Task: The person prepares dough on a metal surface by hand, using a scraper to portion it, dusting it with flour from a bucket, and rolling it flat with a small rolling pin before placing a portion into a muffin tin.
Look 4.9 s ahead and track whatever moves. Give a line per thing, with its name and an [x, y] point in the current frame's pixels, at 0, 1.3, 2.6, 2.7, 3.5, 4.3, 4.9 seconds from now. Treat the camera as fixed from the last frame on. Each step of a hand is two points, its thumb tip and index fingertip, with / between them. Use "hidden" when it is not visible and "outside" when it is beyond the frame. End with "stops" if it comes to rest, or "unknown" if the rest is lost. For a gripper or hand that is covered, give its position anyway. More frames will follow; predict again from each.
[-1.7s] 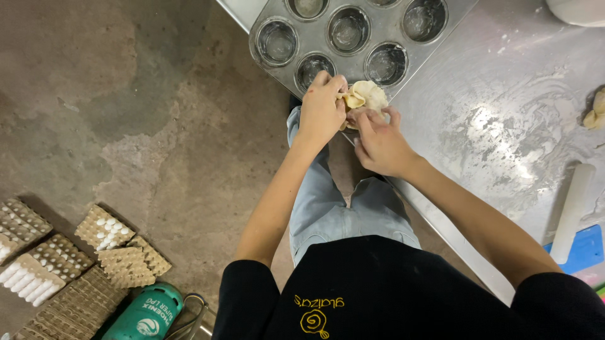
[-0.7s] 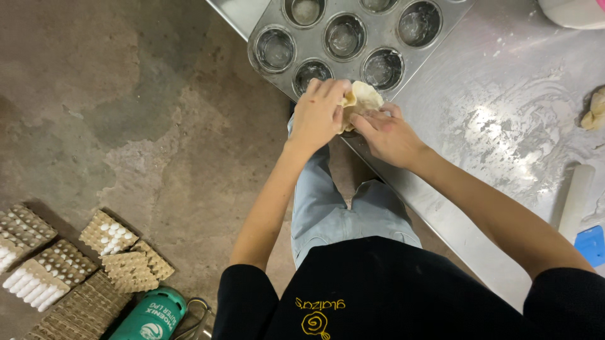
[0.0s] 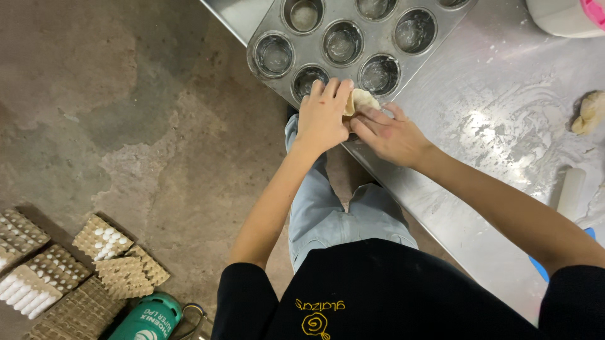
flattened pale dough piece: [359, 106] [349, 112] [356, 110] stops
left hand: [343, 125]/[349, 90] [336, 111]/[339, 93] [336, 103]/[335, 97] [336, 103]/[335, 97] [341, 108]/[337, 101] [335, 110]/[334, 99] [355, 102]/[334, 98]
right hand: [360, 134]/[353, 124] [359, 137]/[352, 110] [346, 142]/[348, 124] [345, 142]/[346, 123] [351, 138]/[350, 122] [352, 139]/[354, 119] [353, 140]/[354, 124]

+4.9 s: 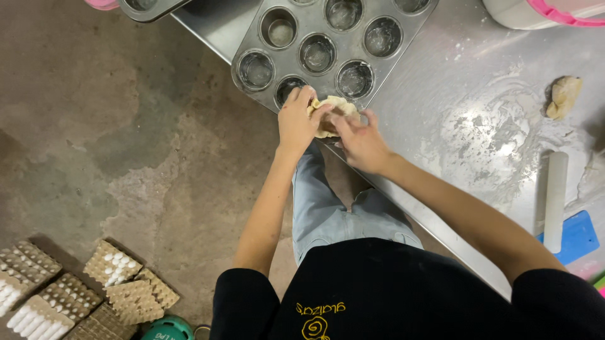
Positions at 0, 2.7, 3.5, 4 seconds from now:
flattened pale dough piece: [334, 114] [340, 117] [319, 115] [330, 121]
blue plastic dough scraper: [571, 238] [576, 139] [347, 115] [326, 75]
left hand: [332, 106]/[312, 104] [323, 133]/[325, 99] [321, 101]/[315, 92] [287, 110]/[284, 108]
right hand: [336, 143]/[335, 127] [583, 136]/[593, 106] [353, 121]/[361, 110] [339, 86]/[347, 77]

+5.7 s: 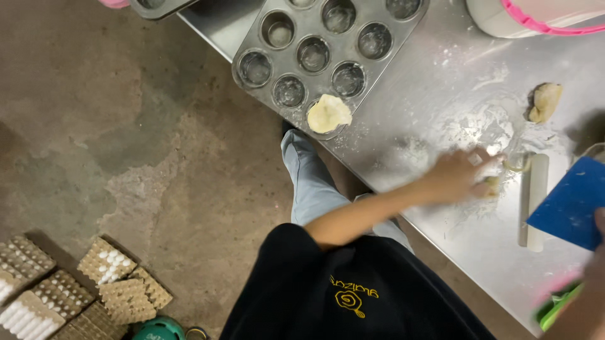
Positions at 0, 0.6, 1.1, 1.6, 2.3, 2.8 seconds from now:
flattened pale dough piece: [328, 114] [347, 100] [347, 89] [326, 110] [326, 110] [321, 106]
blue plastic dough scraper: [574, 203] [324, 107] [328, 96] [491, 198] [486, 209] [486, 209]
left hand: [493, 184]/[507, 153] [345, 102]/[354, 96] [342, 97]/[342, 94] [461, 166]/[468, 151] [322, 140]/[318, 103] [316, 136]/[327, 105]
right hand: [596, 208]/[597, 208] [317, 119]/[314, 102] [323, 106]/[320, 89] [501, 209]/[523, 203] [340, 150]/[329, 122] [322, 135]/[322, 115]

